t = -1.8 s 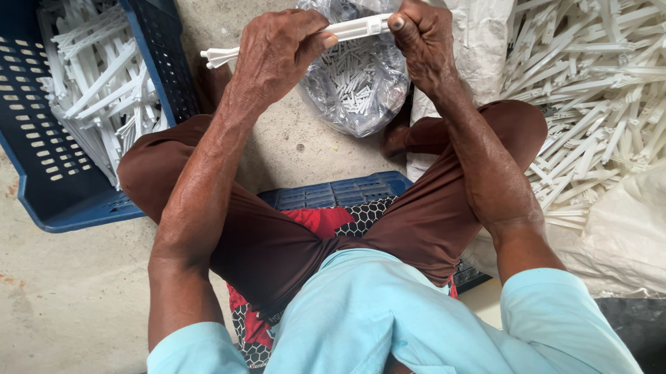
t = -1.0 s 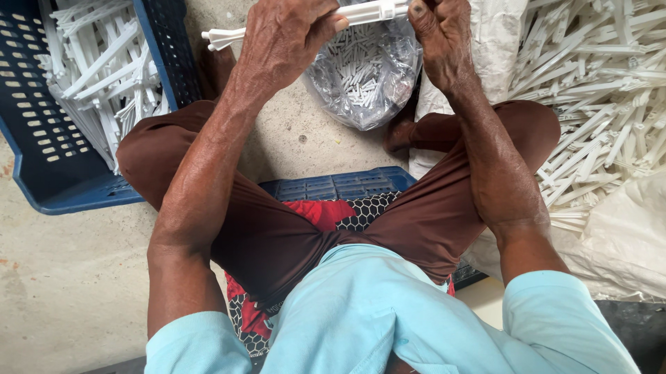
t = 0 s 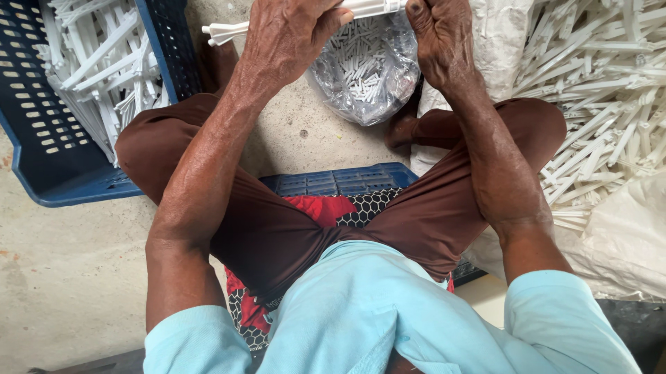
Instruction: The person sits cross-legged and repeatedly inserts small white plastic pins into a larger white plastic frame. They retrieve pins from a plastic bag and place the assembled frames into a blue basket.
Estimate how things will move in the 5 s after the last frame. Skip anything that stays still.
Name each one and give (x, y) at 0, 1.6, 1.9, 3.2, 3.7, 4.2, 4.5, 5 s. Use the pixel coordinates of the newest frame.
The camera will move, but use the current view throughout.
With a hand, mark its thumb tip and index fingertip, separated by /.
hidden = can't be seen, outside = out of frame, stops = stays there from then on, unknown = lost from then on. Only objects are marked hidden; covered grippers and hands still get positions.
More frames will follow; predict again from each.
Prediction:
bunch of long white plastic frames: (306, 18) (305, 28) (305, 29) (292, 34) hidden hidden hidden hidden
right hand: (421, 9)/(417, 23) (419, 7)/(421, 23) (419, 8)/(417, 17) (409, 5)/(409, 29) (395, 37)/(394, 46) (573, 103)/(572, 107) (571, 131)/(572, 134) unknown

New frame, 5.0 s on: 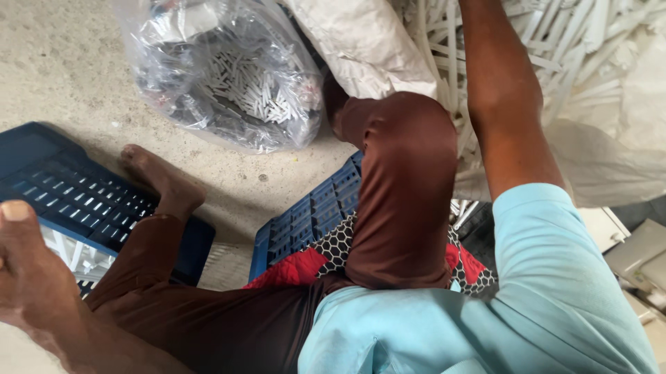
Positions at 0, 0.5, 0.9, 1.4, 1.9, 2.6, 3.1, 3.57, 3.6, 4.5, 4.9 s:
bunch of long white plastic frames: hidden hidden (534, 50) (192, 241) (189, 246) (186, 224) (157, 237) (151, 235) (153, 238) (192, 225) (208, 226)
handful of small white plastic pins: hidden hidden hidden hidden hidden hidden (291, 190) (277, 191) (275, 187) hidden hidden
left hand: (15, 213)/(31, 229) (43, 233)/(17, 215) (87, 261)/(40, 204) (226, 302)/(216, 219) (216, 276)/(189, 238) (209, 247)/(175, 221) (178, 240)/(159, 221) (165, 232)/(157, 224) (165, 234)/(156, 228) (208, 229)/(198, 224) (221, 231)/(201, 215)

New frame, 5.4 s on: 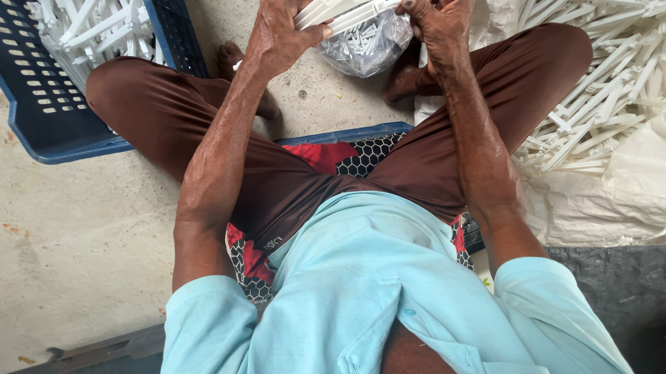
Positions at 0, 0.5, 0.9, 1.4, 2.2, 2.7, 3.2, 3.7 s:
bunch of long white plastic frames: (317, 19) (325, 21) (322, 23) outside (328, 27) stops
left hand: (327, 31)/(318, 1) (327, 34)/(324, 10) (331, 34)/outside (358, 4)/outside (334, 33)/(330, 16) (336, 40)/(331, 4) (335, 38)/(329, 23) (335, 37)/(327, 22)
right hand: outside/(407, 4) outside/(400, 18) (415, 4)/(405, 8) outside (416, 12)/(414, 12) (413, 7)/(409, 16) (411, 10)/(410, 27) (419, 27)/(404, 13)

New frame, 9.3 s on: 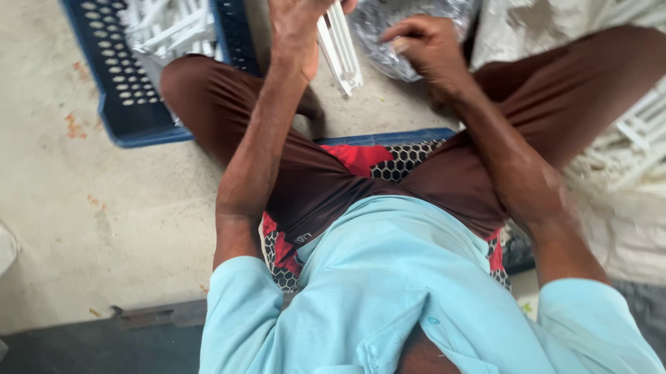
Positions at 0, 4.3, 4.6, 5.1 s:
bunch of long white plastic frames: (330, 23) (375, 21) outside (255, 150)
left hand: outside (391, 34)/(375, 12) outside (246, 164)/(235, 164)
right hand: (392, 44)/(388, 40) (490, 2)/outside outside (293, 55)/(320, 46)

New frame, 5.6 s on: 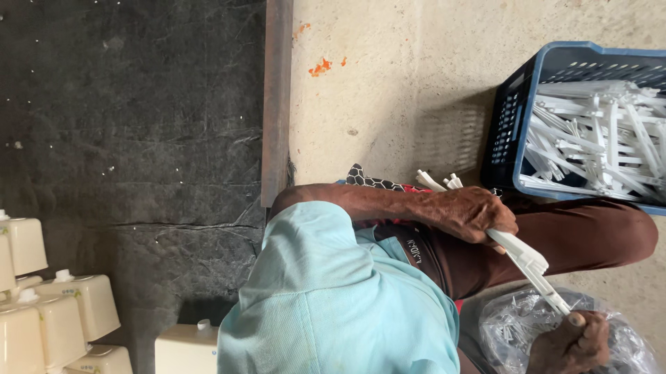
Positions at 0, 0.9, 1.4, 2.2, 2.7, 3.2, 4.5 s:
bunch of long white plastic frames: (499, 238) (487, 254) (487, 274) (482, 280) (479, 275) (478, 274) (475, 268)
left hand: (502, 255)/(499, 242) (486, 254)/(501, 256) (481, 274)/(499, 270) (481, 284)/(498, 282) (478, 281)/(495, 278) stops
right hand: (581, 320)/(567, 327) (542, 335)/(536, 334) (527, 346)/(511, 340) (508, 344)/(488, 341) (505, 342)/(484, 343) (502, 341)/(483, 341) (502, 337)/(475, 336)

